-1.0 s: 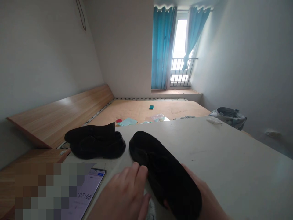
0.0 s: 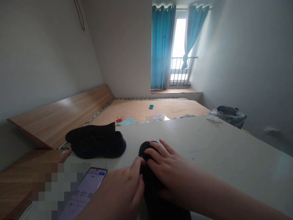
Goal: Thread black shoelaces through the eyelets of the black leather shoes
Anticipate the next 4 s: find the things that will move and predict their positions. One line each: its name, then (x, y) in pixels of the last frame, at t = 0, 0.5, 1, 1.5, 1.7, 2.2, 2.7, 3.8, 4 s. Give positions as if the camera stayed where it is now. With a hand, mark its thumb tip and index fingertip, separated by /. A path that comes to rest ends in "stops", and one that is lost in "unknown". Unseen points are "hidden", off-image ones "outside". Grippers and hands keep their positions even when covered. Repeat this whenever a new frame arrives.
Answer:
black leather shoe: (155, 189) (154, 194) (153, 198) (156, 196) (158, 196) (167, 195) (171, 194) (167, 193) (167, 194)
black insole: (163, 193) (163, 193) (163, 193) (177, 175) (175, 171) (161, 156) (169, 151) (199, 161) (196, 159)
black shoelace: (169, 154) (183, 127) (192, 148) (190, 149) stops
left hand: (139, 174)/(143, 168) (143, 179)/(146, 178) (141, 175)/(145, 185) (139, 180)/(146, 175) (144, 182)/(151, 169) (155, 189)/(155, 183) (158, 200)/(167, 179) (145, 183)/(157, 152) (148, 186)/(157, 152)
right hand: (155, 197)/(144, 164) (173, 118)/(173, 133) (184, 146)/(185, 141) (173, 153)/(182, 158) (166, 142)/(172, 146) (154, 149)/(162, 153) (163, 159)/(170, 154) (174, 153)/(174, 161) (172, 150)/(171, 159)

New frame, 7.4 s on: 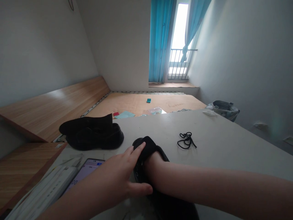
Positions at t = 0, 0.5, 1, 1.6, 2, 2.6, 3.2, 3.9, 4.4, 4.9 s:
black leather shoe: (160, 194) (155, 179) (152, 179) (152, 176) (154, 177) (167, 182) (166, 176) (167, 170) (167, 178) (167, 178)
black shoelace: (186, 141) (186, 141) (186, 141) (186, 141) (186, 141) (186, 141) (187, 144) (171, 131) (161, 129) (173, 122)
left hand: (147, 188)/(143, 144) (150, 186)/(145, 143) (149, 186)/(144, 144) (148, 186)/(144, 144) (149, 185)/(144, 143) (156, 187)/(162, 158) (159, 185)/(164, 178) (168, 198)/(168, 202) (145, 133)/(150, 142) (130, 126)/(132, 129)

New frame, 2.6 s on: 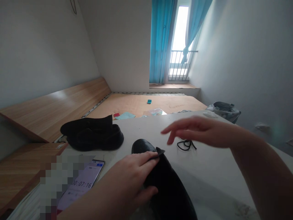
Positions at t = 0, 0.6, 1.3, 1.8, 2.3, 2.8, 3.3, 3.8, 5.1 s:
black leather shoe: (165, 183) (164, 177) (164, 171) (164, 179) (164, 179) (164, 179) (171, 187) (171, 186) (168, 187)
black shoelace: (186, 145) (187, 145) (169, 133) (159, 130) (172, 123) (174, 140) (169, 141) (169, 141) (171, 143)
left hand: (154, 188)/(160, 159) (158, 186)/(163, 179) (165, 200)/(165, 203) (143, 135)/(149, 144) (129, 128)/(130, 130) (139, 140)/(143, 131) (174, 172)/(170, 189) (169, 177)/(171, 186) (165, 165)/(167, 170)
right hand: (173, 130)/(159, 132) (182, 143)/(181, 140) (169, 127)/(163, 130) (177, 100)/(167, 102) (238, 86)/(232, 86) (208, 89)/(200, 93) (169, 133)/(167, 135) (185, 167)/(182, 173) (177, 176)/(168, 170)

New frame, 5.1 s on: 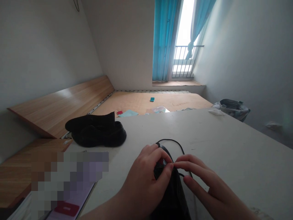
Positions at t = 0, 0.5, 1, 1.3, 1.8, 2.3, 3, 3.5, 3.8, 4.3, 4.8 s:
black leather shoe: (170, 186) (163, 184) (163, 184) (163, 184) (163, 184) (163, 184) (161, 180) (162, 182) (161, 182) (162, 184) (158, 179)
black shoelace: (174, 141) (143, 172) (168, 175) (132, 156) (147, 153) (144, 154) (144, 157) (144, 168) (144, 168) (140, 158) (167, 141)
left hand: (168, 164)/(170, 169) (100, 144)/(24, 89) (128, 132)/(131, 115) (134, 137)/(128, 118) (133, 133)/(135, 118) (141, 151)/(143, 160) (137, 167)/(135, 181) (139, 168)/(136, 182) (139, 167)/(136, 182) (138, 174)/(139, 185) (139, 162)/(152, 155)
right hand: (180, 176)/(171, 169) (225, 141)/(215, 149) (189, 157)/(179, 159) (134, 163)/(137, 174) (139, 138)/(142, 147) (142, 147)/(140, 146) (150, 165)/(154, 168) (157, 168)/(156, 171) (158, 169)/(155, 171) (155, 170)/(155, 174) (197, 93)/(198, 98)

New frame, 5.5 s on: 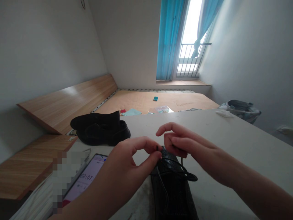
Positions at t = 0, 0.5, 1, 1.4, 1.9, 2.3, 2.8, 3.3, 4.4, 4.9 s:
black leather shoe: (172, 186) (172, 186) (172, 186) (172, 186) (172, 186) (174, 187) (177, 186) (179, 185) (178, 192) (181, 198)
black shoelace: (181, 171) (172, 171) (174, 171) (185, 172) (177, 174) (185, 158) (207, 177) (198, 152) hidden (181, 114)
left hand: (157, 153)/(163, 155) (152, 146)/(153, 147) (158, 149)/(161, 152) (161, 151)/(168, 151) (161, 151)/(161, 160) (166, 169)/(170, 150) (172, 182)/(172, 156) (174, 183)/(176, 161) (174, 184)/(170, 164) (173, 216)/(192, 184)
right hand: (167, 139)/(157, 141) (160, 141)/(165, 128) (156, 149)/(159, 138) (157, 155)/(162, 158) (158, 153)/(159, 176) (177, 135)/(178, 145) (209, 166)/(225, 181) (194, 127)/(198, 133) unknown

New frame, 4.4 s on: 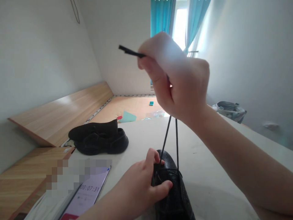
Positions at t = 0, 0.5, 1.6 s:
left hand: (168, 182)/(164, 165) (166, 206)/(181, 178) (173, 177)/(160, 143)

